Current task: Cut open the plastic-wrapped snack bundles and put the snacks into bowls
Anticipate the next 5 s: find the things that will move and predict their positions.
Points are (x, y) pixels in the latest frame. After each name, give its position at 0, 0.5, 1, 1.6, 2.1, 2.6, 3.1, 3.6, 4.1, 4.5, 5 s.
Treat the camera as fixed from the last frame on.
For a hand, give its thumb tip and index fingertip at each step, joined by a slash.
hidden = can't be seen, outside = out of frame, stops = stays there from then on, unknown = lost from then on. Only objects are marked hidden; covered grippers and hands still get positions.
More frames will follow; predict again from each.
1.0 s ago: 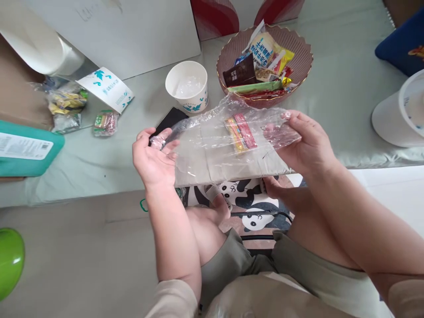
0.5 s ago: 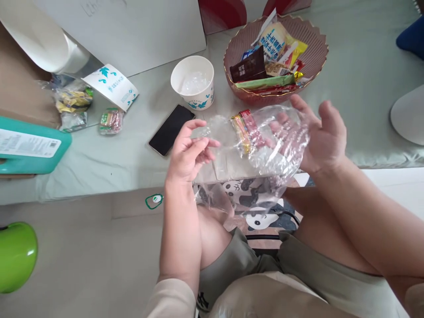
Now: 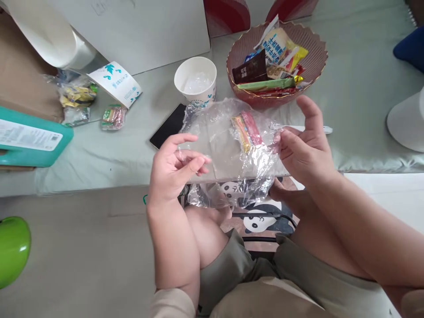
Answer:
clear plastic wrap: (229, 155) (235, 152) (236, 153) (227, 180) (250, 131) (254, 161) (248, 150) (252, 144) (250, 155) (238, 151) (221, 159)
left hand: (208, 158)/(196, 141) (193, 137)/(187, 126) (181, 121)/(183, 131) (228, 137)/(219, 136) (250, 143)/(247, 144) (231, 143)/(238, 148) (233, 146)/(232, 127) (239, 142)/(232, 138) (233, 156)/(229, 146) (236, 152)/(236, 147) (216, 153)/(222, 154)
right hand: (277, 134)/(293, 103) (282, 136)/(283, 119) (280, 135)/(287, 137) (235, 188)/(236, 182) (253, 139)/(252, 148) (286, 125)/(266, 152) (258, 144)/(264, 124) (257, 144)/(260, 141) (262, 144)/(263, 134) (236, 165)/(247, 174) (222, 167)/(227, 137)

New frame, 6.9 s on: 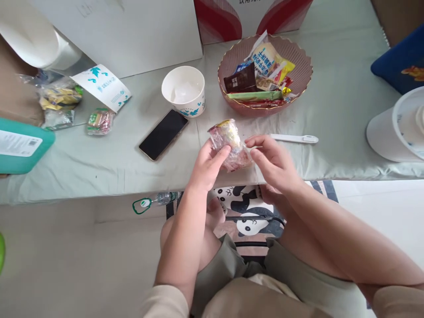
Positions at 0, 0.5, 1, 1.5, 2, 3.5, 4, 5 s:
red and yellow snack bars: (229, 144) (224, 139) (228, 140) (222, 147) (218, 142) (231, 145) (226, 142) (242, 158)
clear plastic wrap: (229, 146) (224, 141) (227, 141) (222, 148) (227, 170) (224, 128) (239, 163) (251, 161)
white utility knife: (293, 139) (285, 142) (252, 171) (289, 126) stops
left hand: (233, 144)/(229, 138) (223, 133)/(227, 130) (221, 131)/(232, 133) (214, 136)/(225, 134) (203, 129)/(220, 133) (235, 154)/(223, 133) (241, 153)/(228, 137) (239, 161)/(233, 149)
right hand: (249, 151)/(247, 148) (278, 139)/(276, 142) (239, 166)/(253, 184) (255, 152)/(257, 134) (246, 186)/(240, 189) (241, 162)/(242, 156) (255, 149)/(258, 159) (284, 136)/(285, 119)

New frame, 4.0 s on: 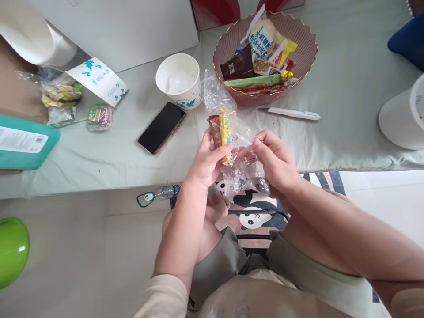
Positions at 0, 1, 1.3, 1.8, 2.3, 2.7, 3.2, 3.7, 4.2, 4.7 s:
red and yellow snack bars: (221, 133) (238, 149) (236, 148) (229, 157) (262, 147) outside (291, 24) stops
clear plastic wrap: (235, 155) (249, 152) (247, 152) (235, 152) (228, 156) (236, 155) (234, 158) (237, 161) (231, 153) (214, 158)
left hand: (235, 143)/(224, 128) (235, 152)/(229, 139) (224, 163)/(227, 151) (192, 149)/(184, 134) (192, 156)/(202, 145) (194, 158)/(205, 146) (195, 157)/(205, 145) (201, 149)/(198, 147) (202, 142)/(192, 119) (204, 131)/(201, 127)
right hand: (250, 139)/(255, 149) (283, 124)/(284, 106) (264, 137)/(256, 142) (240, 154)/(215, 151) (254, 154)/(246, 143) outside (302, 79)/(299, 59) (283, 128)/(281, 132) (240, 178)/(239, 184) (238, 206)/(230, 189)

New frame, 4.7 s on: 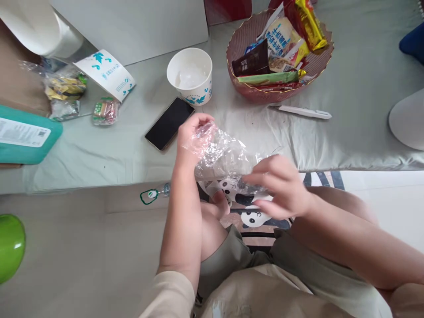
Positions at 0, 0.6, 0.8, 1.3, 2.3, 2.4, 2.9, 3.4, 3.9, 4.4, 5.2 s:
clear plastic wrap: (225, 155) (233, 152) (244, 144) (258, 142) (242, 151) (249, 160) (247, 143) (252, 131) (243, 132) (244, 147) (249, 145)
left hand: (216, 127)/(212, 123) (209, 119)/(191, 124) (196, 111)/(185, 115) (212, 127)/(206, 128) (205, 136)/(192, 117) (210, 148)/(199, 121) (198, 110)/(216, 114) (246, 157)/(236, 116) (221, 145)/(232, 144) (240, 134)/(227, 138) (233, 148)/(230, 137)
right hand: (256, 201)/(245, 185) (264, 133)/(271, 122) (293, 112)/(299, 116) (298, 110)/(309, 109) (327, 111)/(343, 91) unknown

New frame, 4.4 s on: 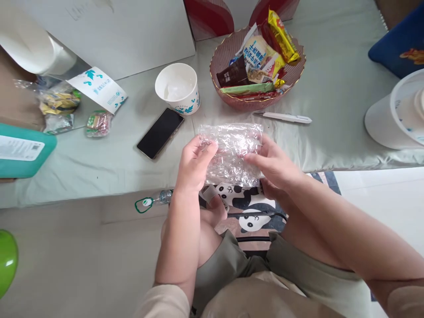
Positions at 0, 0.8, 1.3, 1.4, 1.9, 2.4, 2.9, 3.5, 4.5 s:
clear plastic wrap: (231, 154) (236, 151) (243, 160) (242, 160) (229, 156) (163, 73) hidden hidden hidden
tall leaf-print paper cup: (99, 90) (99, 90) (99, 90) (99, 90) (99, 90) (99, 90) (99, 90) (87, 85) (93, 86)
wrapped pink and green snack bundle: (97, 124) (97, 124) (97, 124) (97, 124) (97, 124) (97, 124) (97, 124) (97, 124) (62, 146)
left hand: (222, 143)/(212, 146) (219, 155)/(216, 144) (229, 153)/(233, 153) (240, 161)/(243, 156) (228, 163)/(229, 141) (166, 143)/(160, 132) (129, 150)/(136, 148) (109, 158)/(116, 155) (78, 180)/(83, 187)
right hand: (243, 154)/(246, 142) (253, 148)/(256, 141) (238, 165)/(248, 170) (236, 162)/(242, 165) (231, 161)/(239, 142) (171, 80)/(165, 75) (154, 85)/(160, 88) (93, 95)/(99, 85) (59, 158)/(61, 145)

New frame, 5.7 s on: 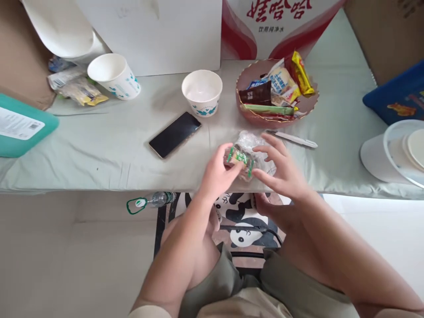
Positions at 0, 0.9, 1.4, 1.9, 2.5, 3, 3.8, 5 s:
white utility knife: (293, 139) (278, 181) (253, 180) (293, 149) stops
wrapped pink and green snack bundle: (239, 160) (247, 182) (225, 153) (232, 157) (248, 182) (254, 175) (249, 161) (257, 171)
left hand: (243, 163)/(235, 147) (254, 172)/(250, 157) (209, 136)/(216, 124) (218, 138)/(232, 133) (254, 162)/(263, 168) (252, 152)/(261, 157) (238, 145)/(251, 147) (249, 159)/(233, 154)
right hand: (251, 168)/(251, 151) (277, 184)/(271, 190) (249, 185)/(254, 199) (276, 156)/(277, 143) (291, 153)/(294, 156) (268, 166)/(277, 171) (249, 177)/(247, 182) (262, 178)/(259, 167)

